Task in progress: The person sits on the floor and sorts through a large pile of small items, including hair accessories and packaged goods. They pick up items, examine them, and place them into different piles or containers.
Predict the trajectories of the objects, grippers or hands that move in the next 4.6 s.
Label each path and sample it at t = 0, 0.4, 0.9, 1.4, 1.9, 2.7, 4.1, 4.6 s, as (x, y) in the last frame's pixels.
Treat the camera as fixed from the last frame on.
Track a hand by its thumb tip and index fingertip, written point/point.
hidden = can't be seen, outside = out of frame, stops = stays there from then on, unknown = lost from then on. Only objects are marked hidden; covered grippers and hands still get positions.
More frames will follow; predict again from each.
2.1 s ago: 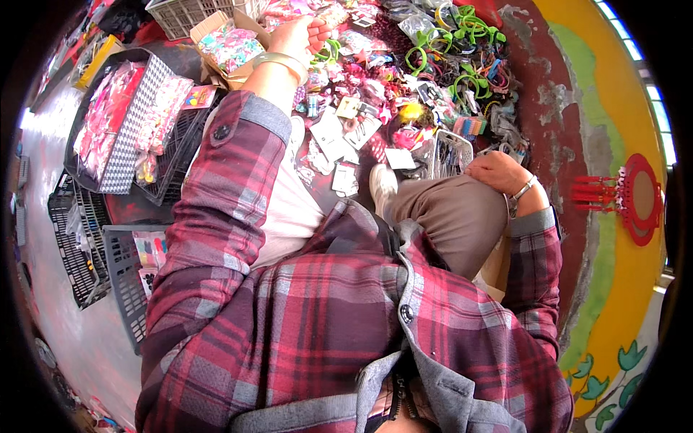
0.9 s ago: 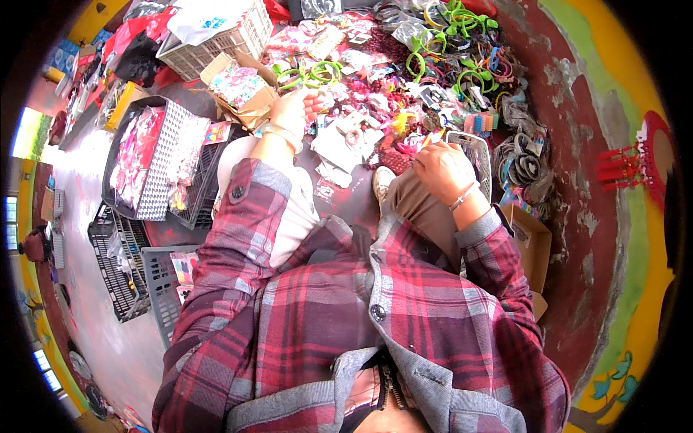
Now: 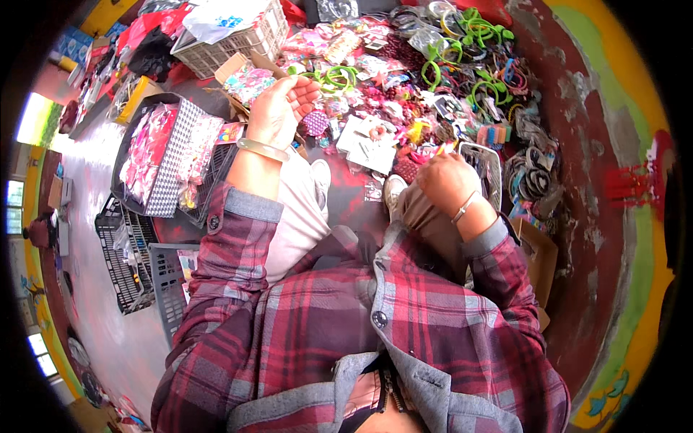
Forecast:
clear bag of colorful hair accessories: hidden (323, 64) (323, 64) (323, 64) (323, 64) (323, 64) (366, 70) (400, 55)
bunch of green sprout headbands: (338, 79) (338, 79) (338, 79) (338, 74) (355, 81) (350, 84) stops
left hand: (291, 76)/(304, 80) (285, 55)/(294, 58) (338, 108)/(334, 111) (343, 106)/(343, 101) (370, 129)/(368, 128) (331, 94)/(329, 97) (346, 70)/(346, 70) (369, 49)/(373, 37)
right hand: (424, 179)/(427, 179) (353, 225)/(353, 221) (390, 207)/(390, 203) (397, 192)/(398, 187) (394, 196)/(394, 190) (393, 193)/(393, 187) (396, 143)/(400, 131) (426, 38)/(413, 34)

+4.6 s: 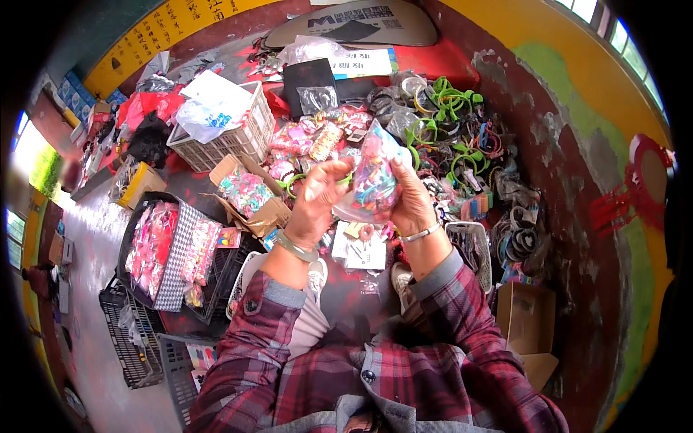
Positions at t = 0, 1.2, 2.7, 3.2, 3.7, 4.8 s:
clear bag of colorful hair accessories: (374, 178) (365, 179) (352, 180) (330, 174) (369, 178) (344, 206)
left hand: (344, 187)/(347, 168) (369, 191)/(371, 167) (344, 165)/(352, 163) (308, 153)/(316, 151) (368, 204)/(381, 186) (329, 161)/(336, 170)
right hand: (395, 160)/(384, 152) (402, 157)/(402, 158) (363, 184)/(361, 180) (397, 165)/(402, 180) (403, 160)/(376, 160) (359, 215)/(348, 189)

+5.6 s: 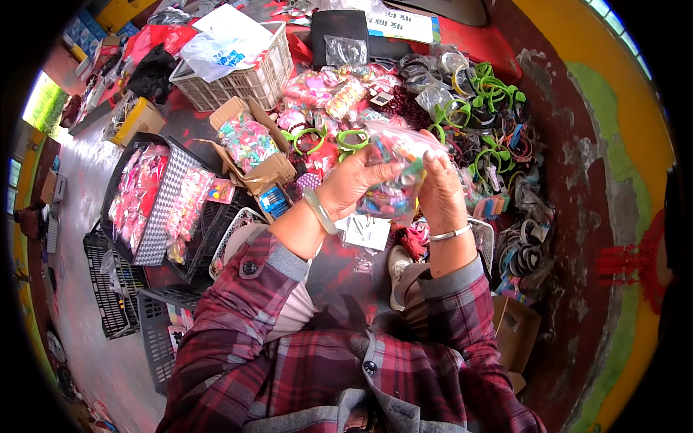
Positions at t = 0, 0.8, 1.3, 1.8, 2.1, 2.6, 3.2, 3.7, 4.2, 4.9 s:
clear bag of colorful hair accessories: (395, 173) (398, 186) (341, 162) (316, 145) (259, 104) (234, 111) (237, 129) (233, 137) stops
left hand: (398, 162)/(403, 145) (403, 214)/(405, 178) (357, 176)/(365, 159) (300, 123)/(314, 122) (267, 103)/(274, 96) (230, 118)/(227, 106) (247, 137)/(246, 122) (246, 248)/(252, 249) (265, 310)/(271, 302) (265, 321)/(266, 319)
right hand: (426, 152)/(417, 134) (445, 148)/(425, 145) (474, 141)/(458, 128) (331, 213)/(322, 189) (338, 220)/(333, 207) (364, 222)/(359, 209) (360, 229)/(354, 217) (354, 239)/(355, 232) (343, 309)/(342, 303) (356, 295)/(361, 289)

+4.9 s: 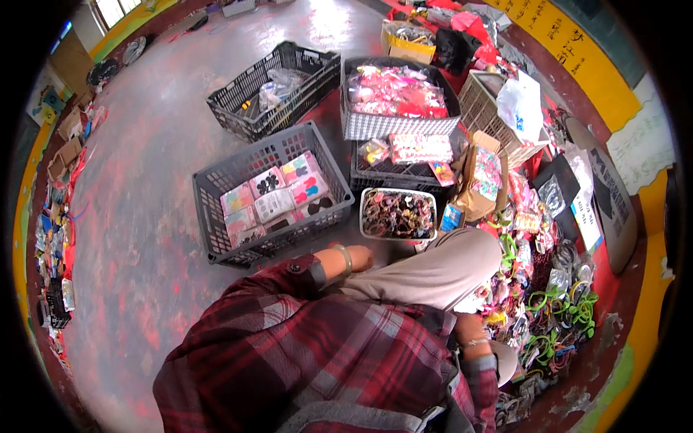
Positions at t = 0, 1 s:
left hand: (368, 264)/(364, 264) (460, 303)/(450, 296)
right hand: (454, 321)/(455, 321) (515, 345)/(509, 341)

